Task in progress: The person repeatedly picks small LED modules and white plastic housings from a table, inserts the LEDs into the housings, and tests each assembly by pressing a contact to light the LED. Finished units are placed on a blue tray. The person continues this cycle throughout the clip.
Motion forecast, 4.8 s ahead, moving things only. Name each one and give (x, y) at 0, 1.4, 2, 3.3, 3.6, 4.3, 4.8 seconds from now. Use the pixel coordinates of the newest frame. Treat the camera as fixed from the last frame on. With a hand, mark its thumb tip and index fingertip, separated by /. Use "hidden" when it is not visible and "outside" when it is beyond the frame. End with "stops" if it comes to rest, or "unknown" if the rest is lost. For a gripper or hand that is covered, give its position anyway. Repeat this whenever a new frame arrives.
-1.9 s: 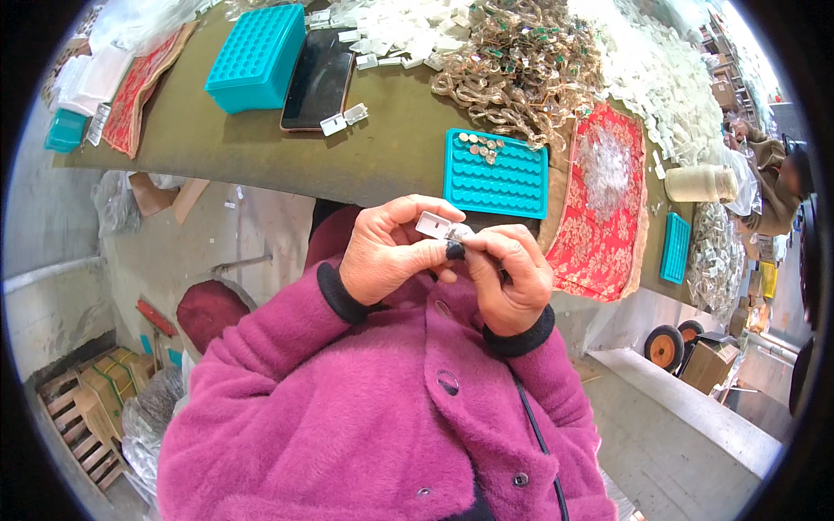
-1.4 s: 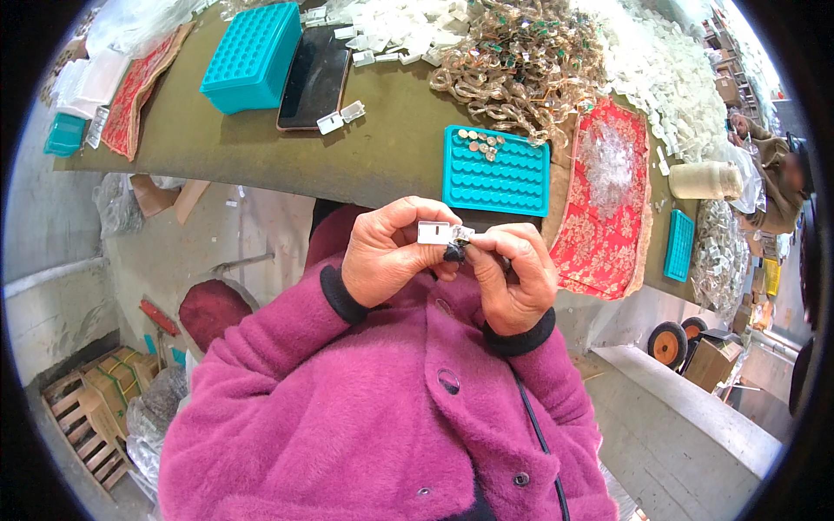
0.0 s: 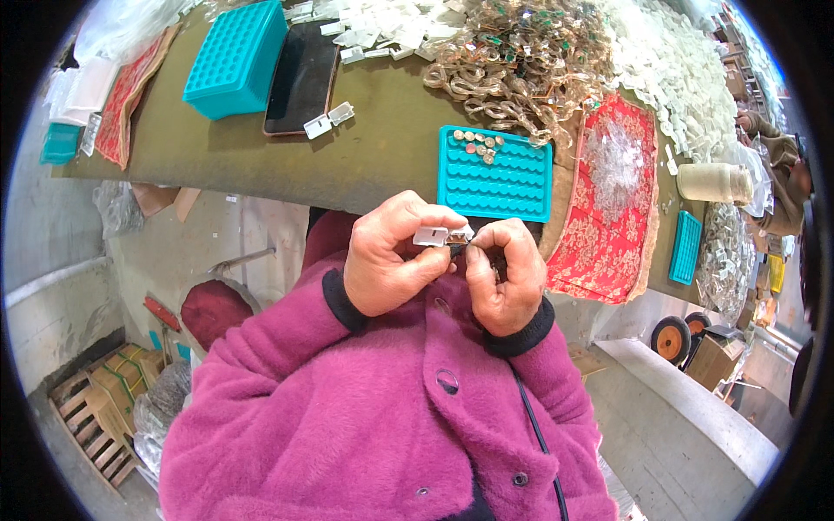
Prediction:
white hinged plastic housing: (443, 236) (397, 206) (421, 204) (450, 225) (426, 193) (440, 201) (461, 226)
coiled LED wire with module: (457, 241) (439, 233) (437, 242) (452, 265) (435, 251) (446, 266) (454, 277)
silver button battery: (487, 159) (483, 156) (481, 192) hidden hidden hidden hidden
thin metal pick tool: (472, 244) (498, 159) hidden hidden hidden hidden hidden
left hand: (443, 247)/(460, 221) (404, 222)/(411, 193) (421, 228)/(434, 197) (440, 246)/(455, 231) (422, 212)/(441, 201) (438, 233)/(445, 203) (450, 255)/(467, 234)
right hand: (472, 249)/(481, 242) (488, 163)/(500, 152) (489, 202)/(497, 189) (484, 230)/(487, 225) (507, 152)/(510, 139) (461, 220)/(457, 229) (478, 249)/(480, 260)

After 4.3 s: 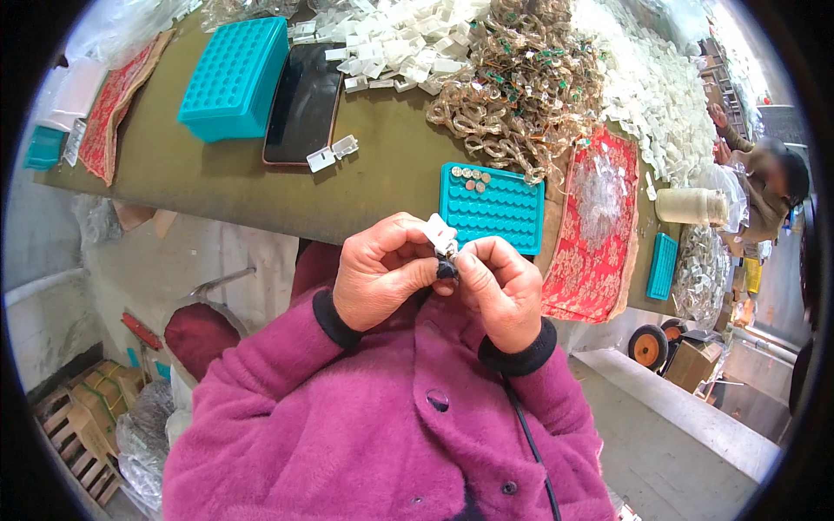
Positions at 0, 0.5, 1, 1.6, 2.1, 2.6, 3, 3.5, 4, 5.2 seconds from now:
white hinged plastic housing: (442, 238) (461, 261) (468, 279) (469, 288) (459, 286) (442, 287) (453, 307) (464, 314) (462, 285) (465, 291)
coiled LED wire with module: (447, 300) (455, 309) (482, 319) (470, 328) hidden hidden hidden hidden (478, 303) (448, 316)
left hand: (440, 269)/(447, 241) (451, 290)/(467, 270) (467, 301)/(479, 280) (461, 298)/(474, 268) (439, 282)/(461, 273) (422, 292)/(442, 277) (436, 310)/(457, 297) (459, 320)/(473, 308) (455, 295)/(469, 281) (450, 297)/(458, 268)
right hand: (462, 257)/(458, 264) (476, 282)/(477, 292) (498, 292)/(493, 275) (477, 300)/(464, 314) (469, 290)/(458, 299) (457, 291)/(443, 303) (457, 313)/(452, 323) (482, 326)/(469, 321) (588, 260)/(595, 258) (485, 301)/(491, 293)

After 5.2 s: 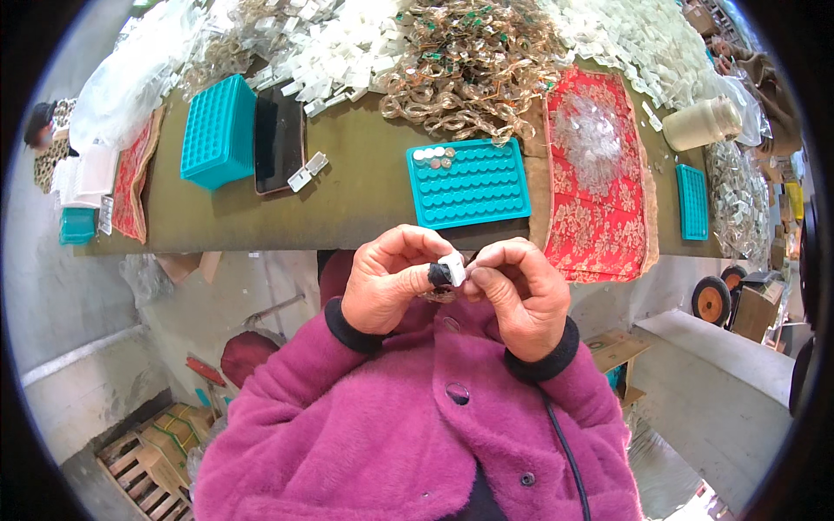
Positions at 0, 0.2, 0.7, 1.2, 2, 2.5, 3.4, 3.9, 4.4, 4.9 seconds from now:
white hinged plastic housing: (452, 268) (446, 277) (439, 286) (433, 293) hidden hidden hidden hidden hidden hidden
coiled LED wire with module: (439, 296) (433, 306) (420, 320) (414, 325) outside hidden hidden hidden hidden hidden
left hand: (436, 276)/(442, 247) (424, 279)/(435, 253) (421, 283)/(434, 270) (421, 289)/(433, 277) outside outside (205, 45)/(209, 39) outside outside outside
right hand: (476, 274)/(481, 265) (466, 277)/(474, 269) (452, 289)/(459, 281) (445, 299)/(450, 287) (531, 213)/(538, 215) (524, 216)/(534, 214) (509, 215)/(519, 209) (514, 212)/(523, 207) (523, 208)/(532, 207) (523, 207)/(532, 206)

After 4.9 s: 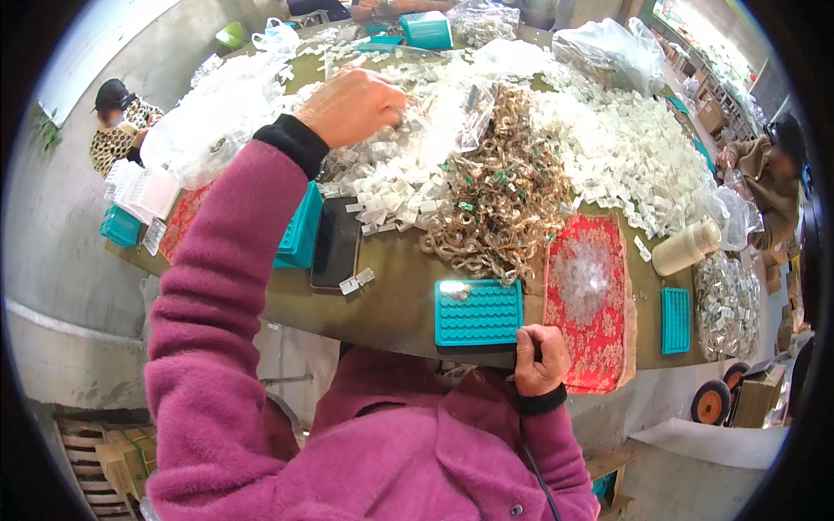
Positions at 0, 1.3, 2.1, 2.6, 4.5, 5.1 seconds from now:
white hinged plastic housing: (356, 280) (356, 280) (356, 280) (356, 280) (424, 359) (426, 364)
coiled LED wire with module: hidden (436, 332) (413, 365) (428, 367) (436, 368) (436, 374)
left hand: (394, 104)/(396, 97) (416, 316)/(416, 310) (402, 349)/(411, 333) (408, 366)/(413, 354) (426, 371)/(426, 345) (428, 378)/(430, 356)
right hand: (519, 333)/(526, 332) (464, 346)/(456, 332) (422, 356)/(421, 355) (433, 365)/(433, 360) (442, 371)/(448, 357) (443, 376)/(445, 363)

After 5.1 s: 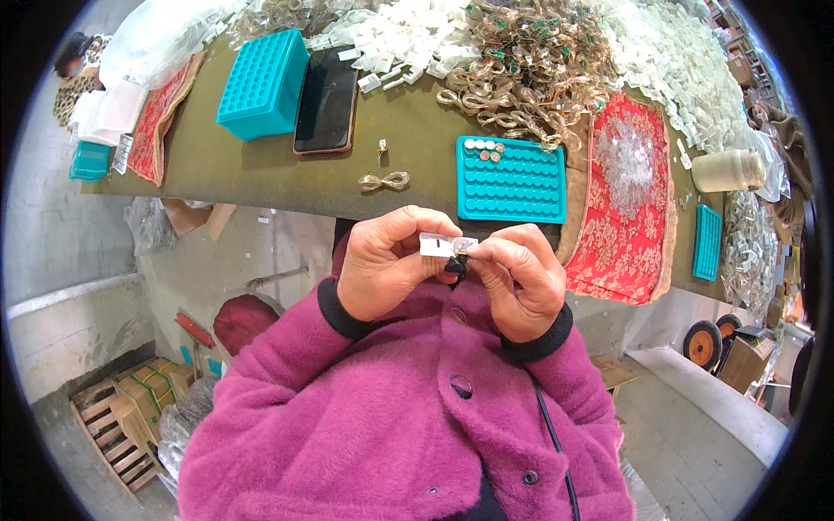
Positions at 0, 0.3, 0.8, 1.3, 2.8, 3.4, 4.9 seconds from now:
white hinged plastic housing: (448, 245) (447, 242) (451, 247) (450, 242) (461, 201) (470, 225) (448, 202)
coiled LED wire with module: (460, 258) (458, 252) (464, 251) (497, 296) (472, 252) (477, 271) (456, 247)
left hand: (448, 264)/(452, 234) (452, 260)/(456, 228) (456, 260)/(462, 232) (456, 260)/(462, 231) (459, 230)/(472, 203) (465, 251)/(480, 227) (445, 230)/(461, 209)
right hand: (469, 261)/(476, 243) (476, 267)/(470, 246) (482, 256)/(491, 247) (484, 258)/(482, 264) (503, 200)/(508, 189) (506, 243)/(505, 225) (491, 194)/(491, 179)

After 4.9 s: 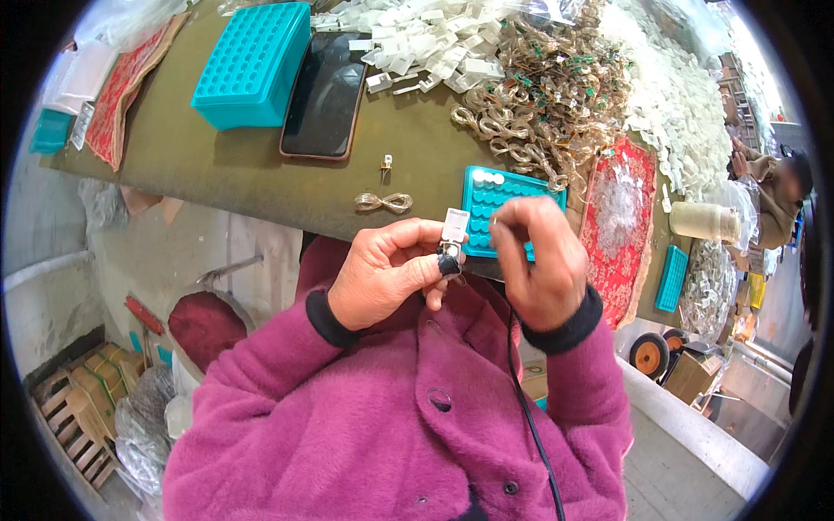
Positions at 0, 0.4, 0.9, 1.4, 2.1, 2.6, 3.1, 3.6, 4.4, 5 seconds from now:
white hinged plastic housing: (453, 236) (467, 255) (472, 271) (485, 291) (483, 305) (476, 291) (496, 279) (513, 291) (519, 277) (501, 252)
coiled LED wire with module: (453, 280) (458, 293) (463, 309) (462, 326) (460, 349) hidden hidden hidden hidden (515, 278)
left hand: (445, 263)/(461, 239) (446, 282)/(466, 247) (459, 288)/(475, 274) (465, 313)/(482, 289) (467, 328)/(478, 309) (471, 308)/(490, 271) (473, 278)/(502, 264) (495, 290)/(523, 275) (503, 284)/(534, 263) (489, 259)/(508, 242)
right hand: (497, 231)/(503, 219) (482, 290)/(475, 267) (493, 302)/(501, 288) (492, 321)/(498, 321) (487, 322)/(504, 285) (488, 306)/(469, 310) (508, 285)/(492, 293) (519, 292)/(511, 302) (525, 277)/(525, 295) (588, 202)/(589, 194)

